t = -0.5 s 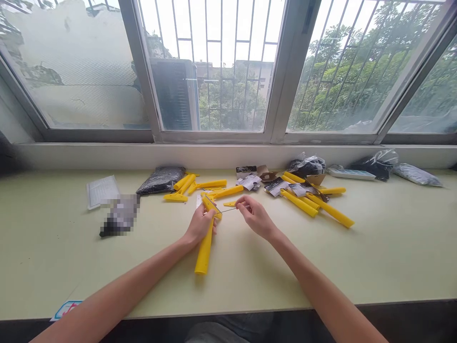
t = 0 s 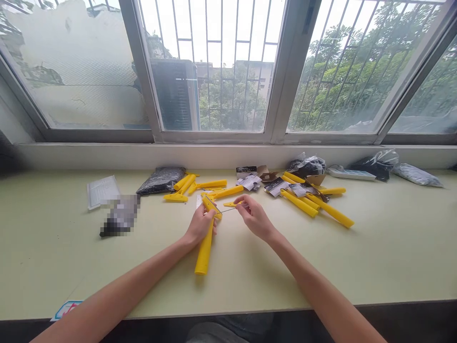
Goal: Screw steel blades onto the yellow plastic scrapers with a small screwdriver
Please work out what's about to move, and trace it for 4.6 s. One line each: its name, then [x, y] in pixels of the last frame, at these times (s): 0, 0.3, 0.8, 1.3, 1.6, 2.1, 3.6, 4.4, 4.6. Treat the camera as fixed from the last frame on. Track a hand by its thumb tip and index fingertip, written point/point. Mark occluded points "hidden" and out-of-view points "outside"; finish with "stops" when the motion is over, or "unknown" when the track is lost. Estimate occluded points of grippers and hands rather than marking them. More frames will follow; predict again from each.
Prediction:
right hand: [238, 204]/[236, 207] [241, 202]/[239, 209] [242, 203]/[241, 210] [242, 199]/[238, 205] [242, 202]/[239, 207] [238, 203]/[238, 202] [235, 207]/[241, 214] [242, 202]/[245, 210] [243, 202]/[246, 211]

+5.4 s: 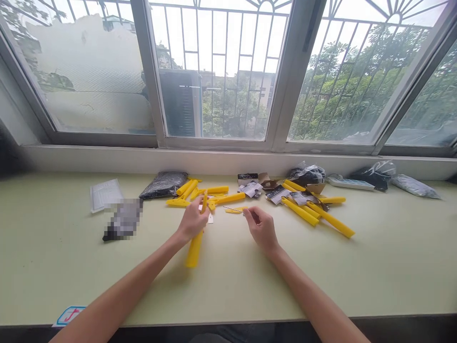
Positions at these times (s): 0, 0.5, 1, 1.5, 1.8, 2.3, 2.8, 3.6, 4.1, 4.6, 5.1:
yellow plastic scraper: [197, 235] [204, 246] [205, 250] stops
small metal screwdriver: [244, 211] [241, 214] [239, 218] [239, 218] [238, 219] [236, 217] stops
left hand: [212, 210]/[211, 203] [225, 223]/[222, 212] [225, 223]/[223, 212] [224, 223]/[224, 212] [222, 221]/[223, 211] [220, 220]/[220, 209] [221, 220]/[222, 209] [223, 220]/[223, 209] [223, 220]/[222, 209] [222, 221]/[221, 212] [222, 226]/[221, 212]
right hand: [245, 210]/[246, 218] [242, 214]/[244, 222] [240, 216]/[243, 225] [240, 215]/[243, 225] [241, 216]/[244, 227] [239, 220]/[238, 223] [237, 217]/[238, 220] [239, 214]/[241, 225] stops

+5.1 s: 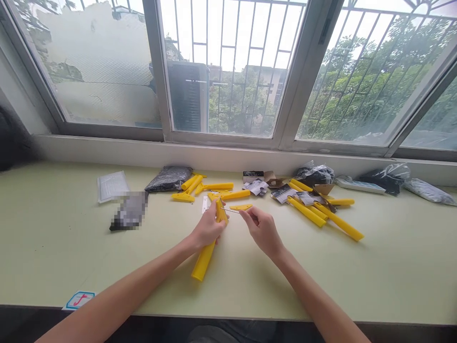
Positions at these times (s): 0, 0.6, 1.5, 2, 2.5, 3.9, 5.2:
left hand: [226, 221]/[225, 208] [225, 210]/[221, 215] [220, 207]/[219, 209] [223, 217]/[218, 211] stops
right hand: [242, 212]/[246, 222] [241, 213]/[243, 216] [242, 210]/[242, 212] [244, 209]/[242, 208] [241, 212]/[245, 217] [243, 213]/[241, 216] [241, 212]/[241, 220]

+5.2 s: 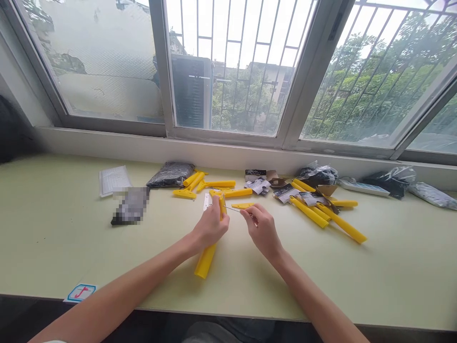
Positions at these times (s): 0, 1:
right hand: [244, 211]/[243, 219] [240, 200]/[241, 204]

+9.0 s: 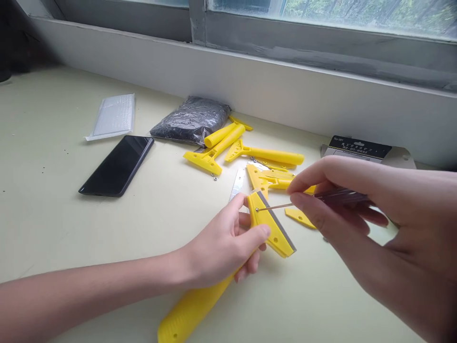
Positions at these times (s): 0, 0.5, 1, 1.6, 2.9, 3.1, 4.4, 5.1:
yellow plastic scraper: [218, 281] [214, 274] [221, 237] [198, 232] [199, 220] [196, 223] stops
small metal screwdriver: hidden hidden [418, 294] [348, 293] [364, 305] outside [361, 334] [392, 308]
yellow plastic scraper: hidden hidden outside outside outside outside [360, 331] [331, 294]
printed cardboard sleeve: hidden [429, 218] [429, 218] [429, 218] [429, 218] [429, 218] [295, 295] [317, 269]
yellow clamp plate: [271, 227] [263, 214] [304, 256] stops
steel scraper blade: [277, 222] [270, 209] [297, 234] stops
left hand: [274, 224]/[270, 214] [266, 223]/[258, 190] [268, 224]/[272, 200] [261, 239]/[274, 209] [272, 229]/[281, 228] [269, 231]/[292, 222] [348, 325]/[330, 287] [328, 296]/[284, 266]

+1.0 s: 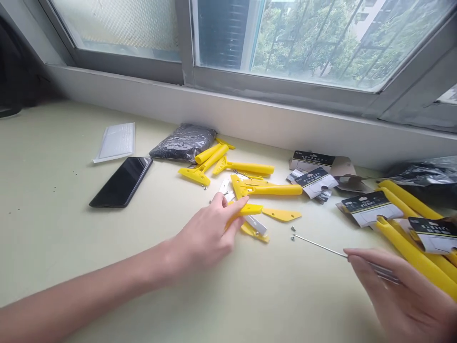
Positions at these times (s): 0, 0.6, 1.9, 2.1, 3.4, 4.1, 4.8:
yellow plastic scraper: [211, 232] [192, 230] [192, 220] stops
small metal screwdriver: [348, 256] [300, 259] [309, 263] [427, 259] [315, 291] [330, 266] [370, 208]
yellow plastic scraper: [414, 255] [414, 255] [414, 255] [414, 255] [310, 285] [283, 255] [277, 256]
printed cardboard sleeve: [370, 208] [370, 208] [370, 208] [370, 208] [274, 279] [292, 258] [338, 186]
left hand: [243, 216]/[249, 200] [242, 230]/[250, 207] [250, 223]/[257, 222] [247, 224]/[262, 215] [290, 268]/[288, 255] [279, 254]/[255, 244] [261, 248]/[260, 238]
right hand: [347, 267]/[348, 258] [310, 274]/[293, 256] [320, 276]/[309, 264] [416, 257]/[413, 239] [308, 290]/[317, 298] [339, 276]/[324, 255] [350, 206]/[377, 189]

